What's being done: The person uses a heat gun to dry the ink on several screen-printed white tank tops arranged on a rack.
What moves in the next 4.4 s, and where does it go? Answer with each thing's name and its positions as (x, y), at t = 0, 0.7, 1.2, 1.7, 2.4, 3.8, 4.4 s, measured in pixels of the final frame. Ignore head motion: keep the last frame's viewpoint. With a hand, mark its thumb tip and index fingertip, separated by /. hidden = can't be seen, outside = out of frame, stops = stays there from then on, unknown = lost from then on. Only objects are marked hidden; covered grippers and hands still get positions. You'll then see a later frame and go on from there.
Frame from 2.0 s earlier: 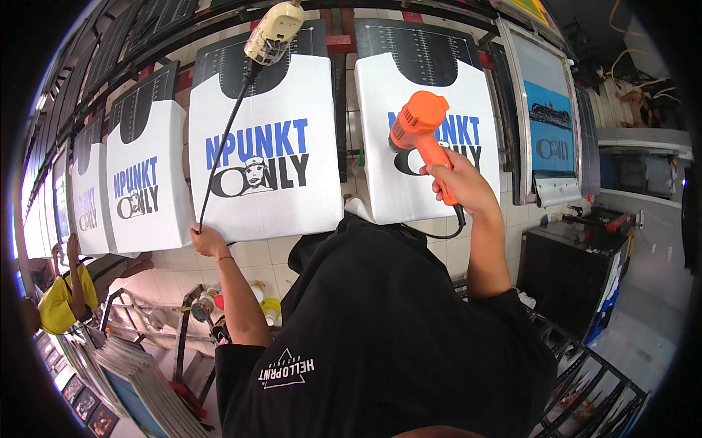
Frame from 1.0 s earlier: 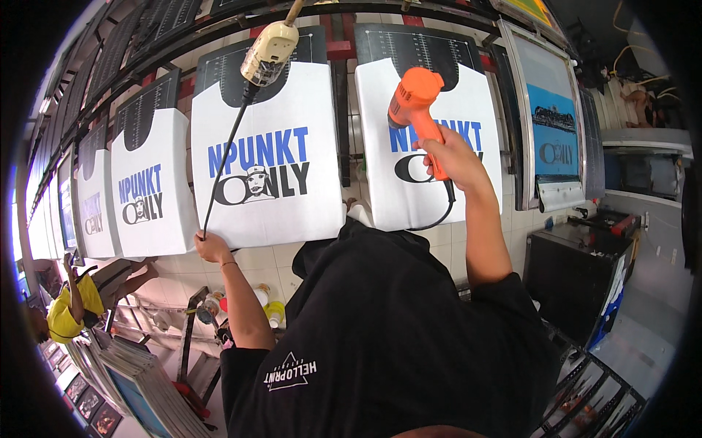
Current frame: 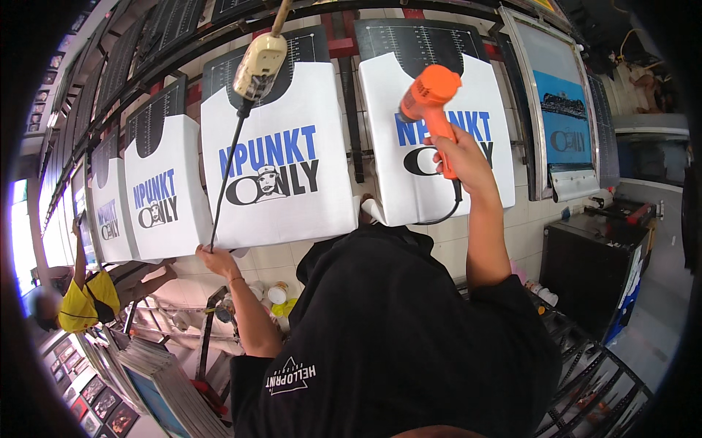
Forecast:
orange heat gun: (433, 104) (316, 143) (300, 114) (289, 115) (298, 114) (298, 141) (302, 150)
black power cord with beige socket: (228, 166) (123, 238) (153, 205) (171, 200) (150, 194) (142, 175) (139, 179)
left hand: (204, 247)/(199, 244) (146, 281)/(143, 282) (154, 265)/(159, 264) (149, 253)/(162, 261) (129, 251)/(137, 254) (129, 203)/(122, 195) (210, 373)/(214, 376)
right hand: (435, 139)/(430, 130) (325, 173)/(328, 165) (294, 149)/(304, 141) (283, 151)/(294, 141) (292, 148)/(303, 140) (292, 177)/(303, 169) (297, 189)/(308, 179)

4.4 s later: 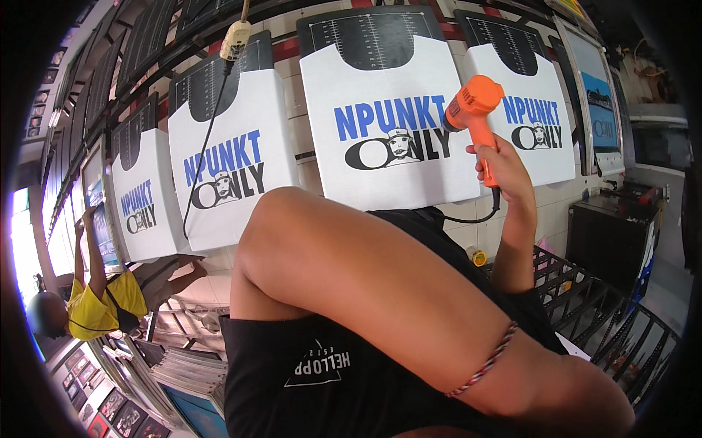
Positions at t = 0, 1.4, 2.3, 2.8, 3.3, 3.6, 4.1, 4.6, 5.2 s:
orange heat gun: (477, 114) (457, 78) (461, 101) (471, 110) (455, 114) (452, 108) (447, 83) (432, 77) (435, 88)
left hand: (510, 331)/(521, 328) (249, 222)/(263, 228) stops
right hand: (479, 147)/(473, 142) (463, 110)/(456, 104) (471, 136)/(465, 131) (480, 145)/(472, 139) (467, 150)/(459, 141) (463, 145)/(456, 137) (457, 116)/(450, 110) (445, 110)/(438, 105) (447, 124)/(440, 117)

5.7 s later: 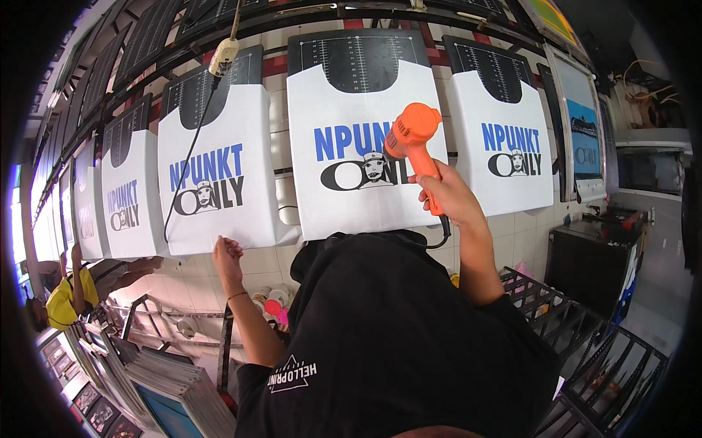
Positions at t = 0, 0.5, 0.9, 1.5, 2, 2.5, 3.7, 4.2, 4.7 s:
orange heat gun: (416, 141) (403, 112) (394, 105) (397, 123) (398, 137) (399, 107) (405, 140) (398, 128) (400, 114)
left hand: (218, 236)/(228, 241) (178, 255)/(179, 255) (169, 247)/(161, 244) (172, 242)/(167, 240) stops
right hand: (419, 177)/(415, 167) (404, 146)/(402, 141) (394, 136)/(393, 132) (398, 157)/(397, 149) (399, 172)/(398, 162) (396, 139)/(394, 134) (408, 175)/(407, 169) (398, 162)/(395, 156) (397, 146)/(396, 142)

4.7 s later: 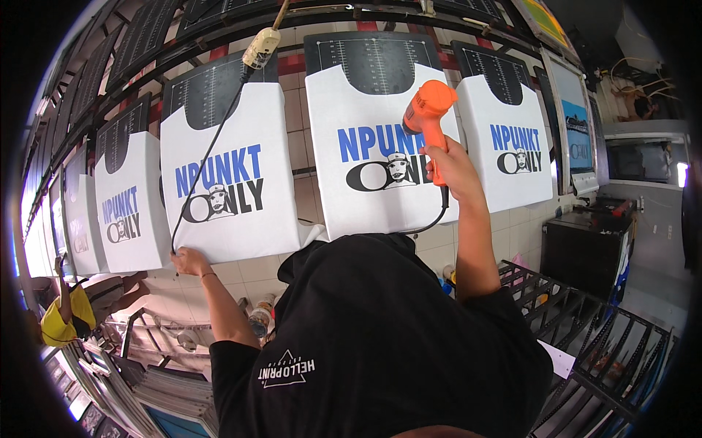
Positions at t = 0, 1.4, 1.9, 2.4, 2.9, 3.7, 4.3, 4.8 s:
orange heat gun: (430, 117) (415, 112) (415, 125) (417, 140) (411, 138) (403, 114) (398, 108) (378, 109)
black power cord with beige socket: (207, 154) (157, 189) (173, 175) (169, 172) (172, 173) stops
left hand: (178, 251)/(171, 252) (170, 242)/(169, 244) (169, 235)/(170, 237) stops
right hand: (429, 148)/(424, 144) (414, 141)/(409, 136) (419, 160)/(414, 153) (423, 175)/(417, 167) (416, 174)/(412, 165) (407, 148)/(403, 143) (402, 140)/(398, 139) (383, 144)/(380, 140)

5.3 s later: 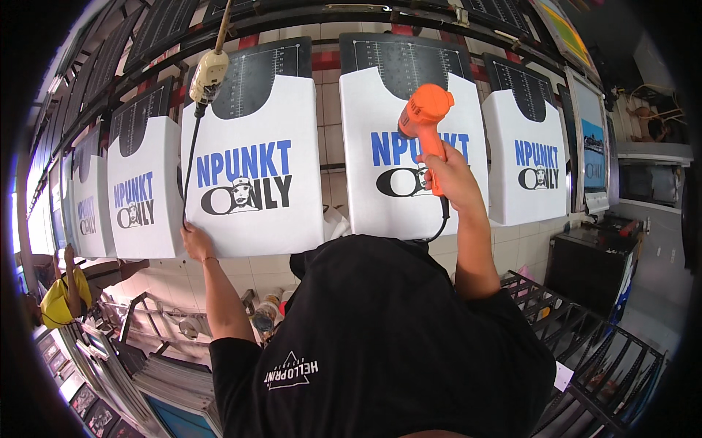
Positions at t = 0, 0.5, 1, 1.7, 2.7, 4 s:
orange heat gun: (426, 122) (426, 133) (427, 138) (425, 152) (410, 150) (400, 116)
black power cord with beige socket: (189, 164) (192, 166) (191, 164) (193, 159) (195, 144) (202, 151)
left hand: (186, 223)/(186, 226) (186, 223)/(186, 227) (186, 222)/(184, 226) (186, 221)/(187, 226) (184, 202)/(190, 206) (188, 207)/(191, 208)
right hand: (426, 156)/(421, 148) (428, 167)/(423, 159) (431, 175)/(425, 165) (426, 189)/(422, 178) (407, 188)/(406, 180) (399, 151)/(396, 145)

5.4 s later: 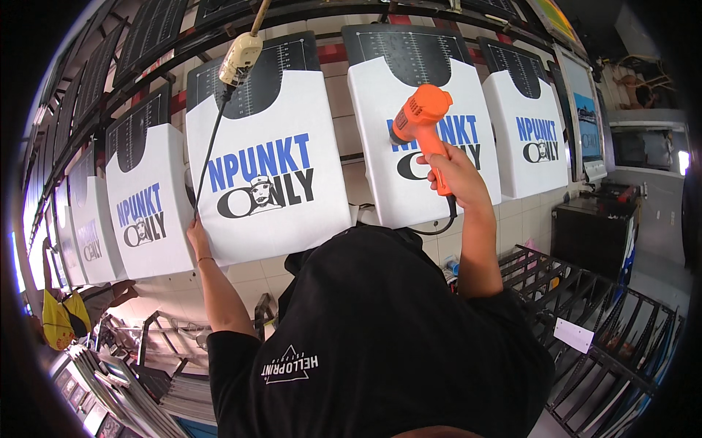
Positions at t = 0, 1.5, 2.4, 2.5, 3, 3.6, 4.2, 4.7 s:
orange heat gun: (423, 122) (431, 144) (424, 135) (411, 131) (287, 126) (294, 121) (290, 122) (299, 121)
black power cord with beige socket: (207, 158) (207, 178) (120, 290) (112, 299) (115, 245) (138, 216) (117, 202) (139, 199)
left hand: (198, 214)/(201, 217) (196, 252)/(201, 264) (153, 325)/(156, 327) (144, 328)/(147, 330) (131, 290)/(133, 290) (131, 269)/(131, 269) (121, 266)/(120, 268) (126, 261)/(124, 258)
right hand: (428, 156)/(423, 151) (434, 182)/(428, 172) (428, 169)/(421, 161) (408, 169)/(404, 159) (293, 175)/(299, 175) (294, 160)/(304, 170) (291, 162)/(300, 169) (297, 163)/(306, 172)

